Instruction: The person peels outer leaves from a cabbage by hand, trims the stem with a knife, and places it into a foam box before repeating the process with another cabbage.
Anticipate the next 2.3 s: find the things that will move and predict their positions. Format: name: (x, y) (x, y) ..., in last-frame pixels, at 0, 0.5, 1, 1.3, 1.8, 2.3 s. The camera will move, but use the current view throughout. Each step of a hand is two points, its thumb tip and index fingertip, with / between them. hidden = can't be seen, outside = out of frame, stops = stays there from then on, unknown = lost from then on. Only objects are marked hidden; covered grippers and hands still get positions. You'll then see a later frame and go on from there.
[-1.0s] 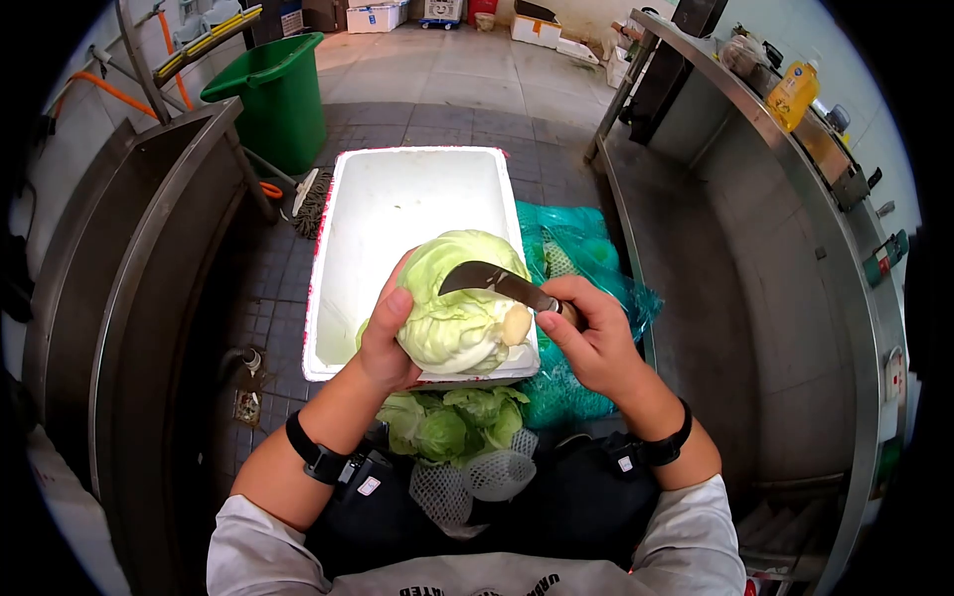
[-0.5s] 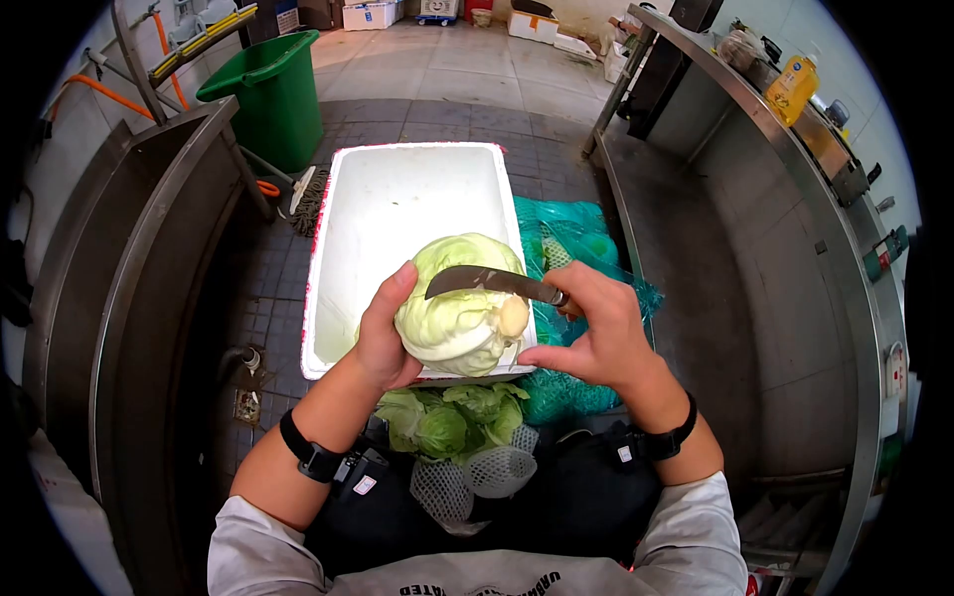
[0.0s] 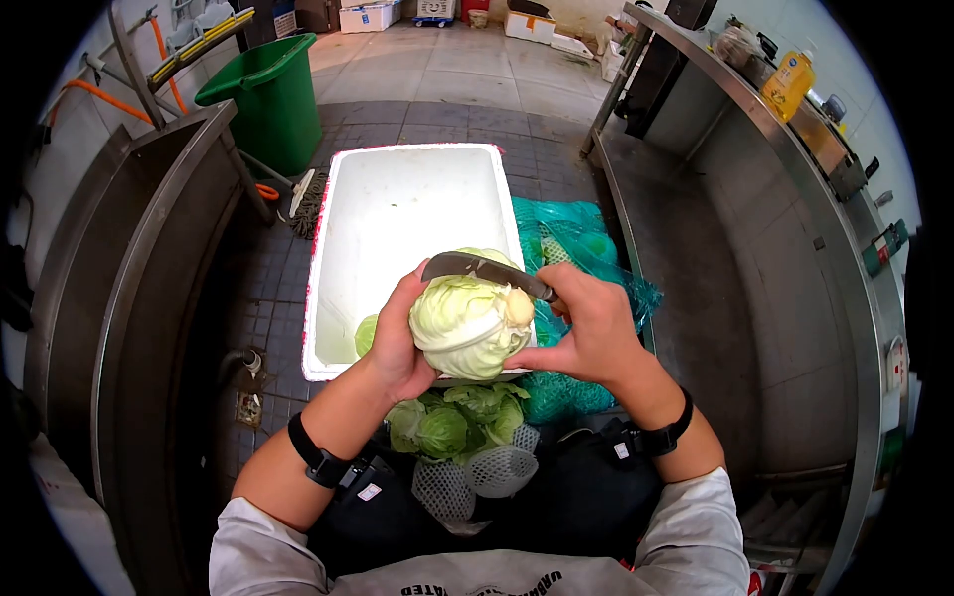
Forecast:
left hand: (422, 257)/(486, 268) (427, 266)/(493, 288) (427, 266)/(493, 286) (423, 263)/(489, 273) (408, 256)/(479, 254) (423, 257)/(494, 281)
right hand: (504, 363)/(541, 283) (505, 354)/(543, 294) (503, 351)/(547, 296) (507, 347)/(554, 296) (509, 339)/(556, 294) (510, 339)/(552, 300)

